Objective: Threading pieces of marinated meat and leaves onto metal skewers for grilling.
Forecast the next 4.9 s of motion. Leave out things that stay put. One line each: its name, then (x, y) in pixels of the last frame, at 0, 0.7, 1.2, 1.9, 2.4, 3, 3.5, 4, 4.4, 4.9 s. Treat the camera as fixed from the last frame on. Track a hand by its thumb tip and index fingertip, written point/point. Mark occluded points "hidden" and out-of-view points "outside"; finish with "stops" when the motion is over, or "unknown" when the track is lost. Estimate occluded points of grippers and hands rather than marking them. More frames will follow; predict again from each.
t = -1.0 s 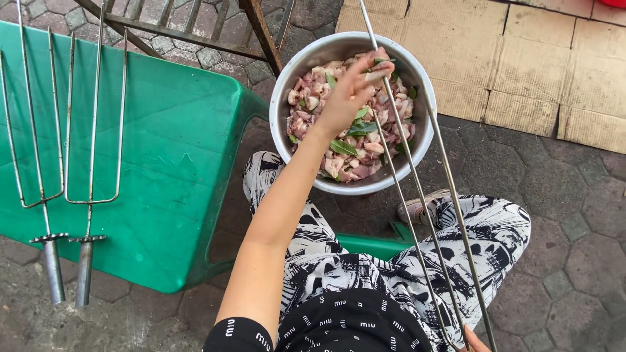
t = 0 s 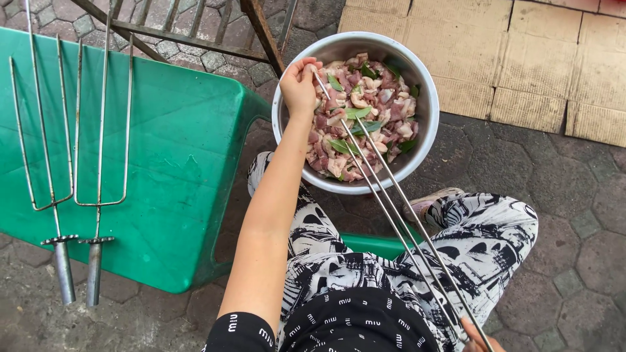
three-pronged metal skewer: hidden (466, 207) (436, 223) (448, 206) (441, 220) (452, 192) (466, 197) (447, 210) (438, 207) (421, 222)
pale marinated meat chunk: hidden (388, 74) (346, 106) (359, 87) (347, 91) (374, 65) (407, 79) (375, 90) (362, 89) (341, 120)
long strip of marinated meat: hidden hidden (315, 65) (344, 76) (336, 88) (356, 67) (368, 91) (365, 82) (354, 83) (336, 114)
left hand: (309, 64)/(313, 60) (347, 102)/(350, 96) (313, 60)/(319, 57) (343, 73)/(339, 50) (325, 85)/(326, 82) (348, 99)/(349, 96) (318, 120)/(319, 106) (356, 102)/(358, 79) (344, 89)/(345, 86) (304, 68)/(312, 67)

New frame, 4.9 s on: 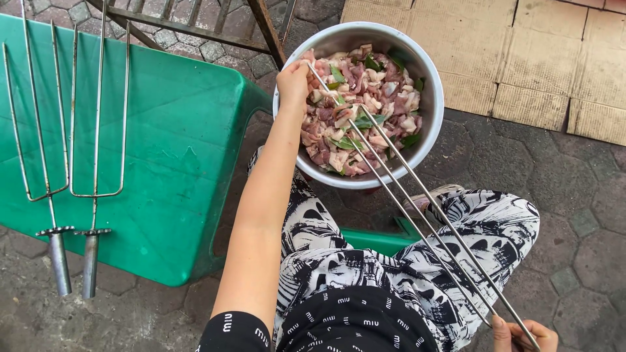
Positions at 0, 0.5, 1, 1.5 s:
three-pronged metal skewer: (423, 220) (429, 225) (441, 208) (426, 222)
pale marinated meat chunk: (344, 114) (347, 114) (373, 94) (350, 113)
long strip of marinated meat: (339, 109) (343, 109) (369, 87) (346, 107)
small marinated meat piece: (307, 61) (313, 70) (366, 78) (343, 101)
left hand: (308, 61)/(316, 60) (307, 57)/(314, 56) (333, 70)/(336, 55) (311, 62)/(312, 56)
right hand: (502, 315)/(520, 329) (505, 315)/(522, 330) (499, 303)/(516, 318) (500, 313)/(517, 327)

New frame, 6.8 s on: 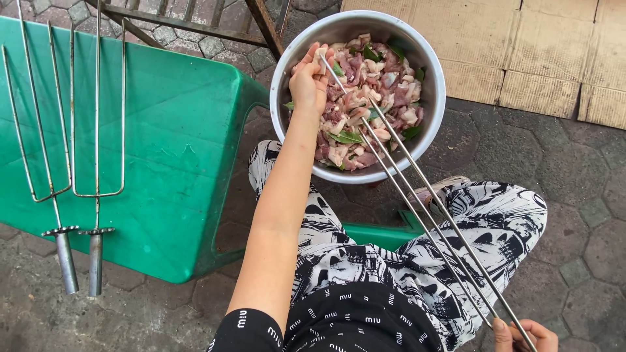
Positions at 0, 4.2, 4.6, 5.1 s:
three-pronged metal skewer: (425, 215) (429, 235) (439, 212) (433, 216)
pink marinated meat piece: hidden (316, 68) (347, 68) (348, 83)
left hand: (316, 64)/(318, 45) (316, 63)/(322, 56) (343, 69)/(346, 63) (334, 68)/(344, 71)
right hand: (501, 320)/(521, 331) (507, 332)/(521, 346) (495, 306)/(511, 314) (488, 304)/(505, 311)

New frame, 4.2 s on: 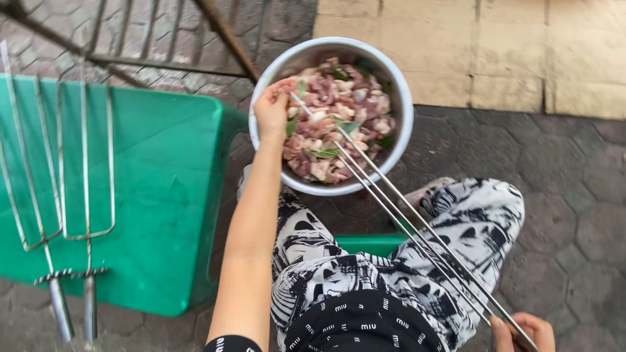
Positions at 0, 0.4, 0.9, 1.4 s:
three-pronged metal skewer: (416, 235) (418, 210) (414, 216) (428, 215)
pink marinated meat piece: (287, 92) (313, 89) (317, 102) (345, 100)
left hand: (286, 88)/(290, 81) (310, 90)/(312, 85) (303, 91)/(313, 92) (307, 102)/(300, 99)
right hand: (502, 320)/(518, 332) (483, 294)/(499, 300) (478, 293)/(495, 298) (489, 301)/(502, 308)

